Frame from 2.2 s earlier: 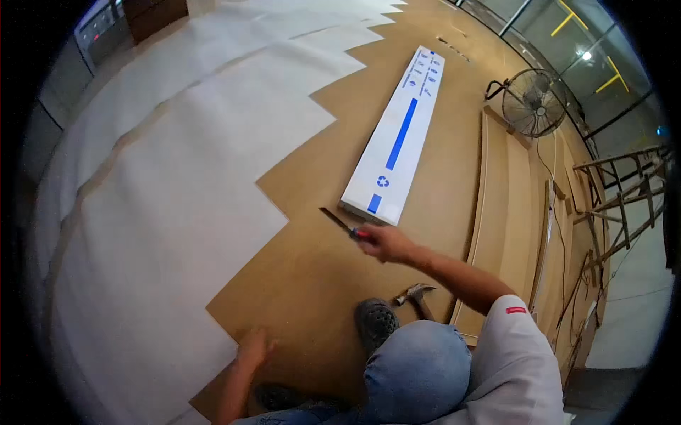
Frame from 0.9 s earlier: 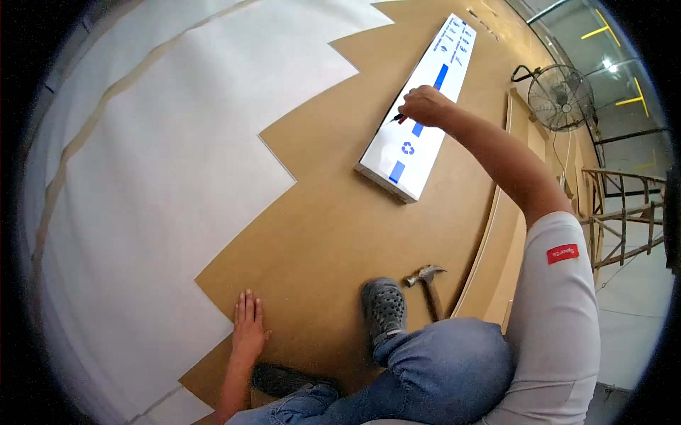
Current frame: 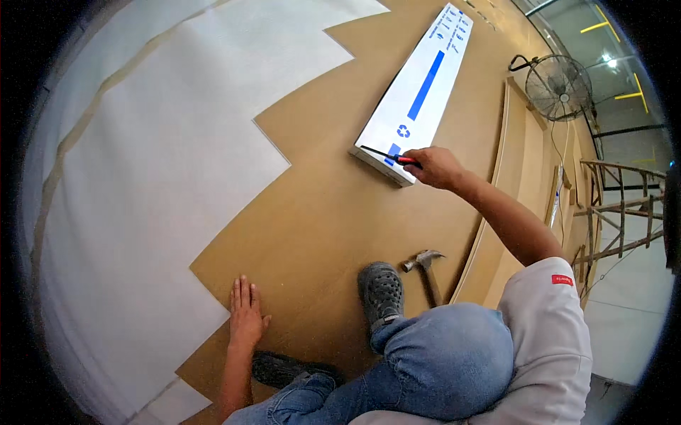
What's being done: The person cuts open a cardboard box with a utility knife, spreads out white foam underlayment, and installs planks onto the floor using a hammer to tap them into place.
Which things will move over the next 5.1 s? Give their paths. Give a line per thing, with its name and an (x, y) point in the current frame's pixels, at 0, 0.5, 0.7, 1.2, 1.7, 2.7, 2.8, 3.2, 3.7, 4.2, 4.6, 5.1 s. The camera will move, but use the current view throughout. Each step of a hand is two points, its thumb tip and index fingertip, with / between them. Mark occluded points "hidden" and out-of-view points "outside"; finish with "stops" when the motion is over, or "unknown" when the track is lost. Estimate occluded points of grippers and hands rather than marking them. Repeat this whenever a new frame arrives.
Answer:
blue utility knife: (395, 158) (408, 178) (415, 180) (388, 163) (386, 162) (417, 177) (401, 164) (388, 160) (452, 190) (459, 180) (412, 76) (415, 76)
red pencil: (408, 160) (415, 184) (423, 187) (396, 169) (394, 168) (429, 183) (413, 171) (397, 165) (463, 194) (465, 187) (416, 86) (418, 87)
left hand: (266, 317)/(252, 286) (337, 174)/(331, 154) (353, 172)/(345, 148) (346, 170)/(345, 149) (346, 170)/(346, 150) (352, 158)/(347, 153) (348, 156)/(346, 154) (346, 156)/(347, 154) (350, 177)/(347, 169) (362, 153)/(350, 141) (355, 118)/(353, 105) (347, 122)/(353, 107)
right hand: (408, 167)/(405, 160) (425, 187)/(428, 184) (428, 191)/(429, 187) (400, 173)/(401, 167) (396, 172)/(397, 167) (430, 187)/(429, 182) (416, 175)/(415, 169) (408, 168)/(411, 167) (459, 203)/(462, 199) (459, 188)/(462, 185) (420, 90)/(423, 81) (419, 89)/(426, 81)

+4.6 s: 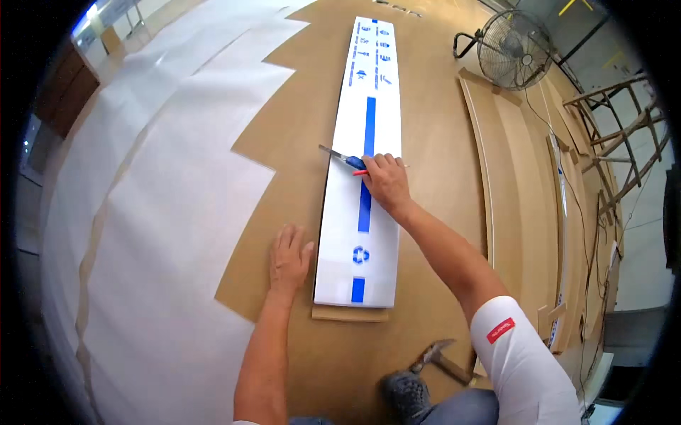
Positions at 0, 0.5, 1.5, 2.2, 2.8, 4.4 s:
blue utility knife: (351, 161) (356, 139) (361, 23) (356, 11) (356, 18) (373, 9)
red pencil: (361, 172) (365, 166) (373, 37) (367, 19) (367, 23) (383, 15)
left hand: (310, 248)/(302, 232) (305, 250)/(304, 231) (310, 85)/(306, 74) (310, 86)/(308, 75) (314, 84)/(313, 72) (303, 91)/(303, 79)
right hand: (368, 173)/(367, 161) (367, 167)/(371, 151) (366, 42)/(372, 44) (362, 24)/(368, 27) (368, 33)/(370, 36) (386, 16)/(387, 17)

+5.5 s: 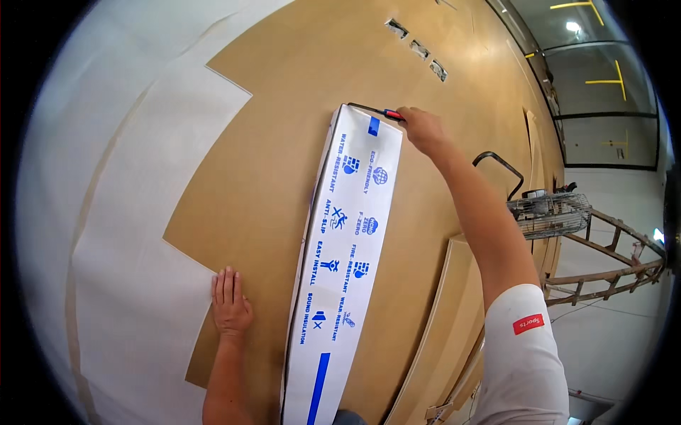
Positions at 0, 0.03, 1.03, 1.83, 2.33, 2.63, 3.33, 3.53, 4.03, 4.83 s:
blue utility knife: (386, 113) (386, 112) (416, 128) (382, 370) (372, 393) (372, 393) (372, 393) (372, 393) (372, 393) hidden
red pencil: (395, 115) (394, 114) (420, 129) (388, 377) (384, 388) (399, 422) outside outside outside outside
long white cardboard box with blue print: (336, 285) (336, 285) (336, 285) (336, 285) (336, 285) (336, 285) (315, 316) (320, 325) (325, 370) (333, 418)
left hand: (239, 296)/(235, 274) (239, 296)/(235, 274) (238, 295)/(236, 273) (238, 286)/(235, 265) outside/(281, 419) outside/(287, 421) (290, 424)/(266, 413) (296, 424)/(270, 413) outside outside
right hand: (401, 120)/(400, 116) (401, 120)/(400, 116) (432, 131)/(429, 130) (382, 374)/(381, 368) (377, 392)/(382, 388) outside/(401, 419) outside outside outside outside

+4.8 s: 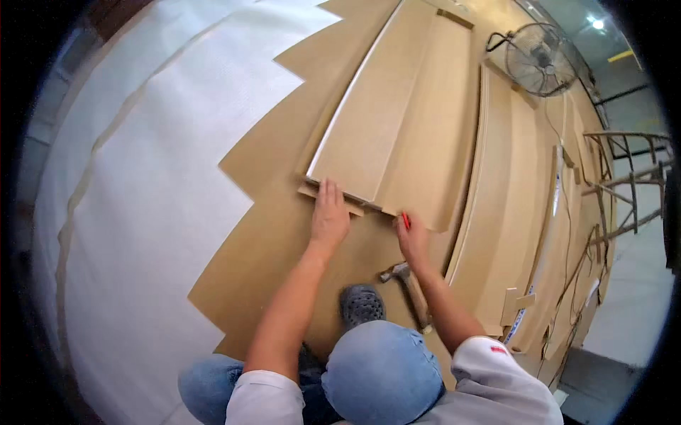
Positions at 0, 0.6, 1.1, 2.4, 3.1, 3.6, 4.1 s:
red pencil: (406, 221) (405, 177) (301, 256) hidden (430, 120) stops
long white cardboard box with blue print: (396, 125) (447, 51) stops
light brown floor plank: (372, 101) (381, 100) (313, 157) (318, 170) (365, 96) (238, 218) (181, 377)
claw hammer: (404, 280) (404, 280) (404, 280) (404, 280) (404, 280) (469, 166) (404, 183)
left hand: (344, 209)/(337, 188) (280, 255)/(278, 250) (259, 277)/(267, 272) (245, 306)/(233, 318) (315, 128)/(306, 143) (192, 272)/(194, 289) (178, 371)/(183, 376)
right hand: (398, 219)/(401, 220) (390, 189)/(397, 197) (282, 280)/(286, 281) (375, 114)/(362, 118) (423, 139)/(417, 138) (473, 168)/(479, 164) (418, 185)/(428, 177)

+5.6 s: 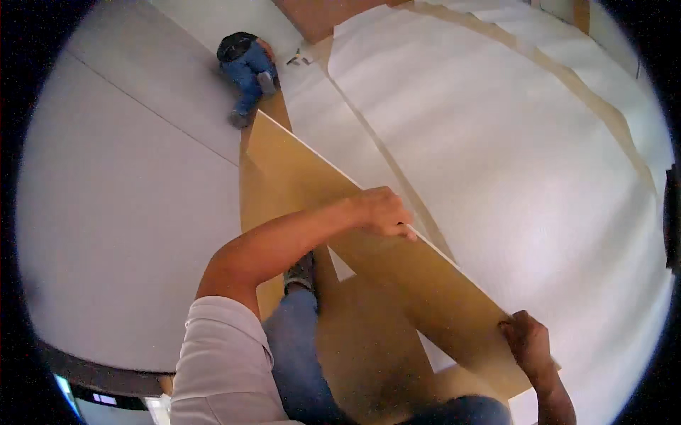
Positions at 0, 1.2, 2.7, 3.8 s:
light brown floor plank: (388, 260) (385, 215) (385, 226) (385, 227)
left hand: (408, 238)/(399, 229) (400, 184)/(392, 172) (383, 165)/(374, 156) (385, 165)/(375, 155)
right hand: (509, 331)/(512, 324) (438, 251)/(442, 261) (446, 274)/(453, 274) (445, 274)/(452, 274)

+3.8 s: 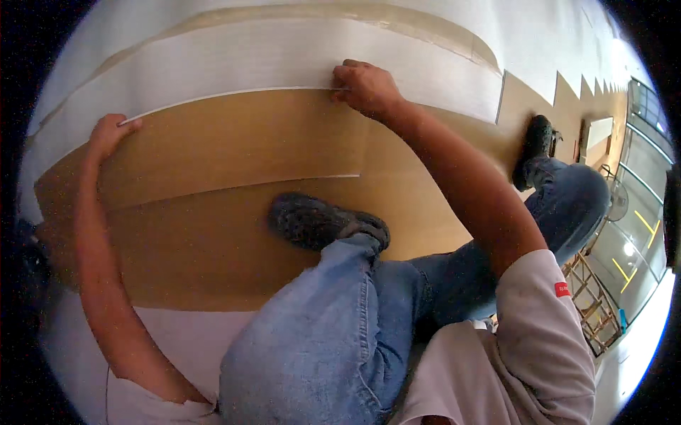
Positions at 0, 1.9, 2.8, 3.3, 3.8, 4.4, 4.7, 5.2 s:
light brown floor plank: (218, 143) (208, 161) stops
claw hammer: (555, 139) (555, 139) (555, 141) (540, 145) (534, 161) (452, 169) (408, 161) (391, 107)
left hand: (137, 122)/(120, 133) (148, 155)/(133, 148) (204, 261)/(196, 264) (203, 235)/(195, 228) (156, 157)/(142, 130) (141, 150)/(136, 118) (135, 154)/(133, 120) (137, 150)/(131, 122)
right hand: (337, 93)/(343, 85) (556, 127)/(554, 127) (535, 138)/(540, 136) (529, 141)/(533, 137) (527, 170)/(532, 160) (507, 155)/(508, 141) (479, 152)/(483, 134) (434, 114)/(440, 101)

